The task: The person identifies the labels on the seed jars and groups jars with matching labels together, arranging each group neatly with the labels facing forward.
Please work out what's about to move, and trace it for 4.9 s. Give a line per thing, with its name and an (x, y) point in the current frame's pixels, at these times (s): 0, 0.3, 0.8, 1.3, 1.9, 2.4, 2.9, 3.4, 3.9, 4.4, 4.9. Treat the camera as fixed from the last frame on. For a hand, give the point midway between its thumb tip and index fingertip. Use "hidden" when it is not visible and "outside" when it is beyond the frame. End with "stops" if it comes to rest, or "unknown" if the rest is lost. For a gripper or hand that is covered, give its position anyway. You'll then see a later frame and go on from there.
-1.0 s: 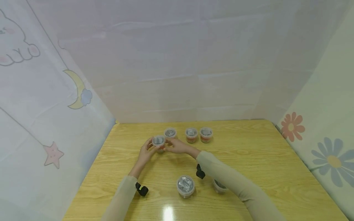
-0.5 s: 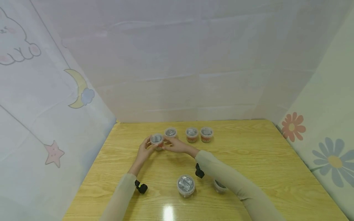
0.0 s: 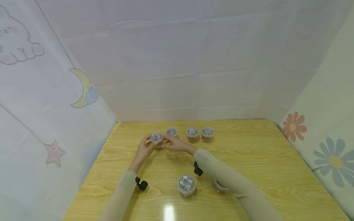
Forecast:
right hand: (164, 141) (164, 141) (164, 141) (162, 140) (164, 141) (164, 140) (163, 142) (166, 143) (171, 143) (174, 145) (176, 148)

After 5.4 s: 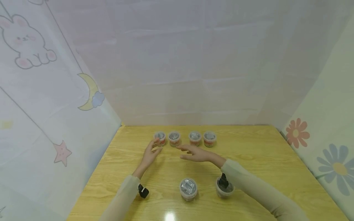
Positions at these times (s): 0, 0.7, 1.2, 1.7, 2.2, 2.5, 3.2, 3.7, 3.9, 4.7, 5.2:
left hand: (164, 144) (168, 146) (171, 149) (172, 152) (173, 156) (174, 157) (178, 163) (180, 166) (181, 168) (184, 177) (184, 180)
right hand: (182, 152) (185, 155) (186, 156) (187, 158) (187, 159) (188, 160) (190, 166) (191, 170) (191, 171) (192, 178) (193, 182)

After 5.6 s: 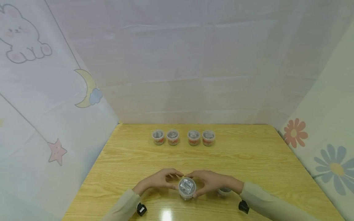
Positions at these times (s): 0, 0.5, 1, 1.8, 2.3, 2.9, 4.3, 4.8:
seed jar with purple label: (187, 188) (187, 187) (187, 182) (187, 174) (189, 167) (190, 163) (190, 158) (190, 156)
left hand: (184, 183) (184, 183) (186, 181) (188, 176) (189, 169) (190, 164) (191, 157) (191, 156)
right hand: (194, 187) (192, 188) (193, 182) (193, 174) (194, 167) (195, 162) (195, 156) (196, 154)

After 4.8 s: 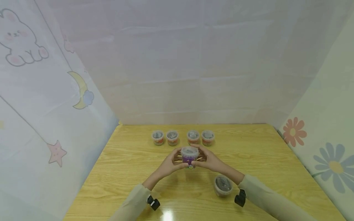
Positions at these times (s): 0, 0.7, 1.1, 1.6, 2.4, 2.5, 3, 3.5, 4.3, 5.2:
right hand: (196, 154) (196, 153) (196, 152) (197, 152) (198, 151) (197, 151) (199, 151) (199, 152) (199, 151) (202, 147)

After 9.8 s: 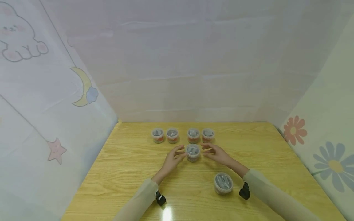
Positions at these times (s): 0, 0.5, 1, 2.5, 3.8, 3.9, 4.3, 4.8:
left hand: (188, 151) (188, 151) (188, 153) (197, 162) (203, 168) (203, 168) (205, 170) (206, 171)
right hand: (206, 150) (208, 152) (211, 153) (214, 159) (217, 163) (217, 163) (219, 164) (220, 165)

